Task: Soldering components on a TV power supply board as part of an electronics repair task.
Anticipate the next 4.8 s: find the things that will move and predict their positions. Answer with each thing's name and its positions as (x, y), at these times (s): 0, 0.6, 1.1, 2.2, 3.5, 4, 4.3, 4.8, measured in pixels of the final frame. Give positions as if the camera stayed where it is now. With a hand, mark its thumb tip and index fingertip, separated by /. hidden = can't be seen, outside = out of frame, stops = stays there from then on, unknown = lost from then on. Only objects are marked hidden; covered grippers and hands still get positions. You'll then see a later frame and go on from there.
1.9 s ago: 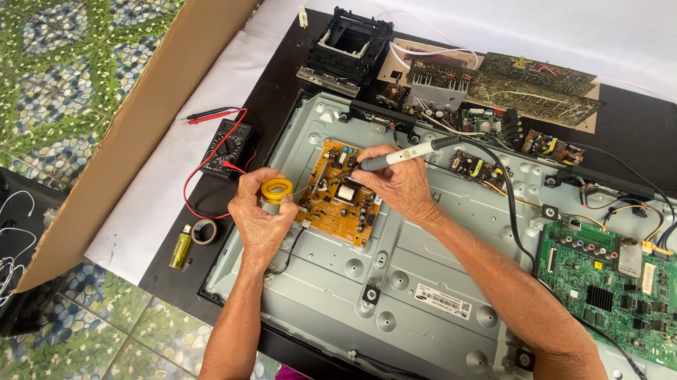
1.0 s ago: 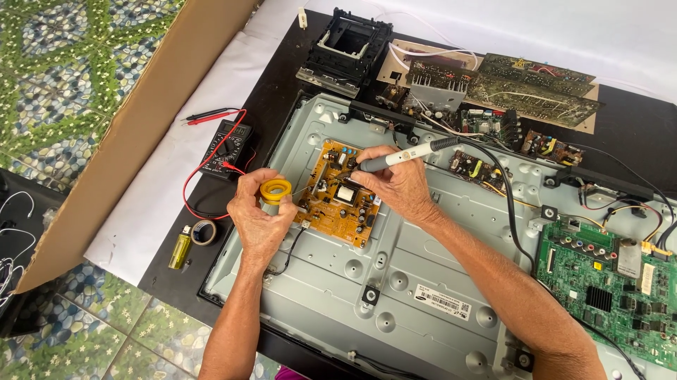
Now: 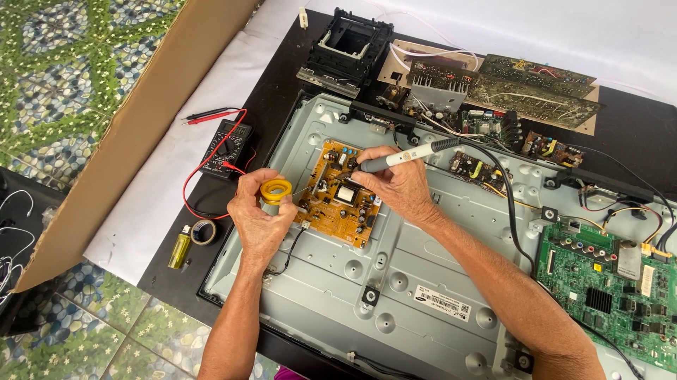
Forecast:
white and grey soldering iron: (405, 156) (405, 156) (406, 157) (406, 157) (405, 157) (405, 156) (406, 155) (418, 150)

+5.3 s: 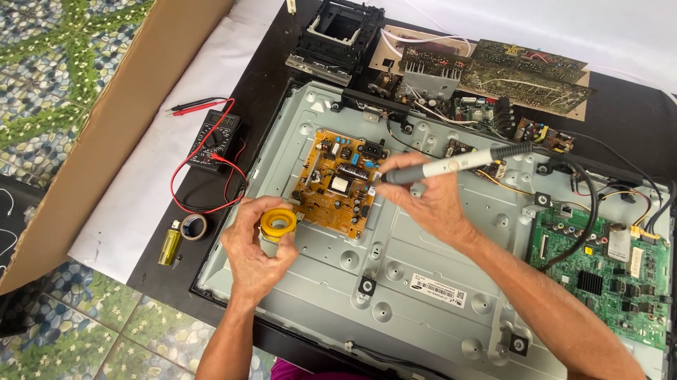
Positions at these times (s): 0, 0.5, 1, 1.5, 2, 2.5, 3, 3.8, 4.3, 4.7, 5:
white and grey soldering iron: (446, 166) (434, 206) (433, 211) (424, 210) (417, 209) (417, 205) (411, 201) (405, 182) (403, 176) stops
left hand: (289, 233)/(280, 201) (296, 227)/(285, 198) stops
right hand: (376, 185)/(381, 168) (372, 217)/(379, 198) (371, 215)/(376, 196) (368, 211)/(372, 195) (364, 213)/(367, 198) (361, 213)/(366, 194) (359, 211)/(366, 194) (358, 203)/(361, 186) (360, 197)/(366, 184) stops

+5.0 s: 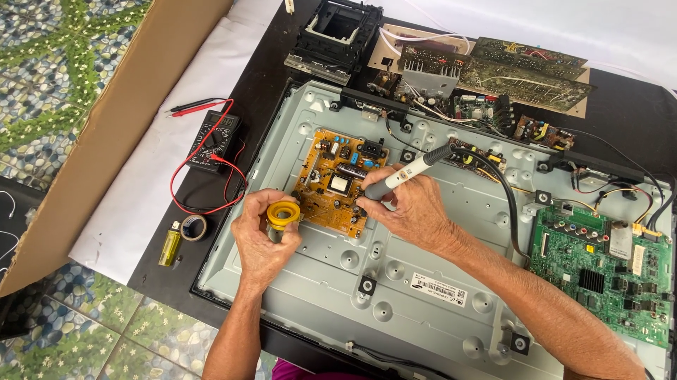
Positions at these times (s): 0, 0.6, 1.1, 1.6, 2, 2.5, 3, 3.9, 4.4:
white and grey soldering iron: (404, 174) (407, 171) (408, 169) (407, 171) (408, 169) (407, 171) (408, 171) (422, 178) (453, 181)
right hand: (361, 196)/(367, 186) (362, 196)/(367, 184) (363, 193)/(369, 183) (362, 196)/(369, 185) (364, 194)/(369, 185) (364, 194)/(368, 184) (363, 195)/(369, 183) (368, 199)/(375, 184) (389, 195)/(397, 179)

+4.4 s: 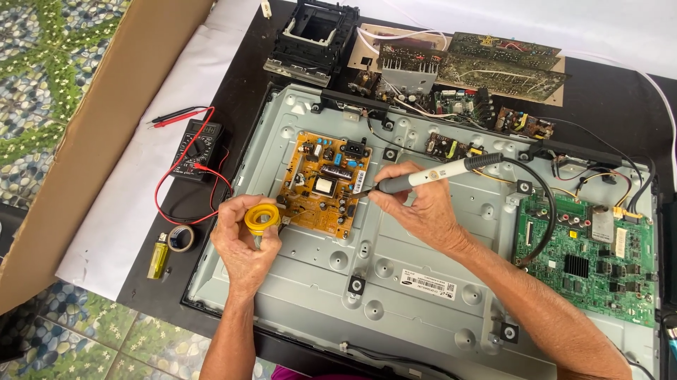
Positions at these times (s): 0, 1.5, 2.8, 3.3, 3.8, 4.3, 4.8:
yellow solder wire spool: (261, 221) (290, 219) (289, 218) (289, 219) (290, 219) (292, 220) (296, 218)
left hand: (276, 226)/(258, 201) (303, 224)/(289, 196) (299, 223)/(287, 196) (298, 224)/(287, 197) (299, 224)/(288, 197) (304, 224)/(291, 198) (308, 221)/(296, 196)

